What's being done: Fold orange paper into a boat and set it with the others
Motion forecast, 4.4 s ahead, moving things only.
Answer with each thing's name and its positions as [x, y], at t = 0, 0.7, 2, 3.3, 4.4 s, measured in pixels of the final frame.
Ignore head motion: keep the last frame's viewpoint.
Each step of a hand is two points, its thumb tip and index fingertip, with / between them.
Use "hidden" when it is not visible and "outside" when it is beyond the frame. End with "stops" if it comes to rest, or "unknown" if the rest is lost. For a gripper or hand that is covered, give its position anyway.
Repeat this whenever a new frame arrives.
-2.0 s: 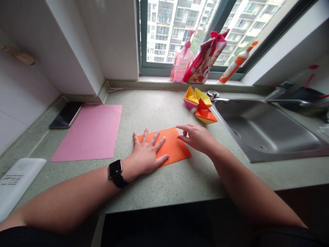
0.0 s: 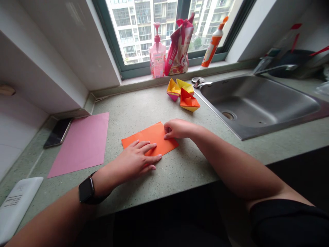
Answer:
orange paper sheet: [150, 143] [150, 145] [152, 145] [151, 144] [148, 126]
left hand: [154, 167]/[161, 160] [133, 185]/[133, 181] [129, 144]/[126, 137] [135, 156]/[133, 147] [143, 150]/[141, 136]
right hand: [165, 139]/[167, 137] [165, 139]/[169, 138] [164, 133]/[165, 132] [163, 130]/[161, 129] [151, 137]/[150, 141]

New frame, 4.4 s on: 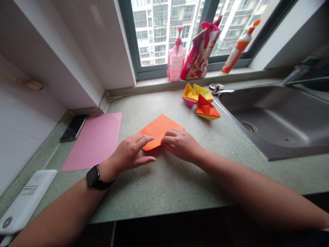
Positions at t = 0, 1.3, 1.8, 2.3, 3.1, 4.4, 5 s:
orange paper sheet: [161, 132] [160, 142] [160, 145] [162, 146] [161, 150] stops
left hand: [155, 157]/[154, 141] [147, 138]/[142, 143] [147, 140]/[140, 150] [155, 152]/[154, 150] [166, 169]/[176, 162] [171, 179]/[176, 157] [171, 179]/[177, 157]
right hand: [164, 143]/[162, 147] [169, 144]/[167, 145] [171, 143]/[177, 142] [172, 143]/[177, 146] [174, 146]/[177, 147] [172, 140]/[176, 144] [173, 141]/[176, 140]

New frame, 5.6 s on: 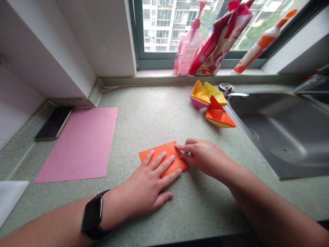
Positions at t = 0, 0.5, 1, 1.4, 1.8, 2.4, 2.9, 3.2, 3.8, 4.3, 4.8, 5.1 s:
right hand: [183, 155]/[175, 153] [184, 155]/[174, 152] [183, 155]/[173, 151] [182, 154]/[174, 151] [181, 155]/[173, 149] stops

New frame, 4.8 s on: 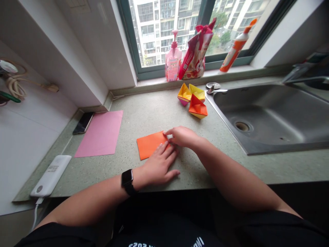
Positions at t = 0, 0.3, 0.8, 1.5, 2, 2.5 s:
left hand: [180, 172]/[180, 153] [170, 164]/[174, 151] [154, 167]/[157, 157] [151, 155]/[155, 148] [167, 153]/[164, 135] [167, 151]/[166, 134]
right hand: [169, 141]/[163, 136] [168, 139]/[164, 136] [169, 142]/[164, 136] [167, 148]/[164, 136] [170, 150]/[166, 137] [171, 150]/[166, 137]

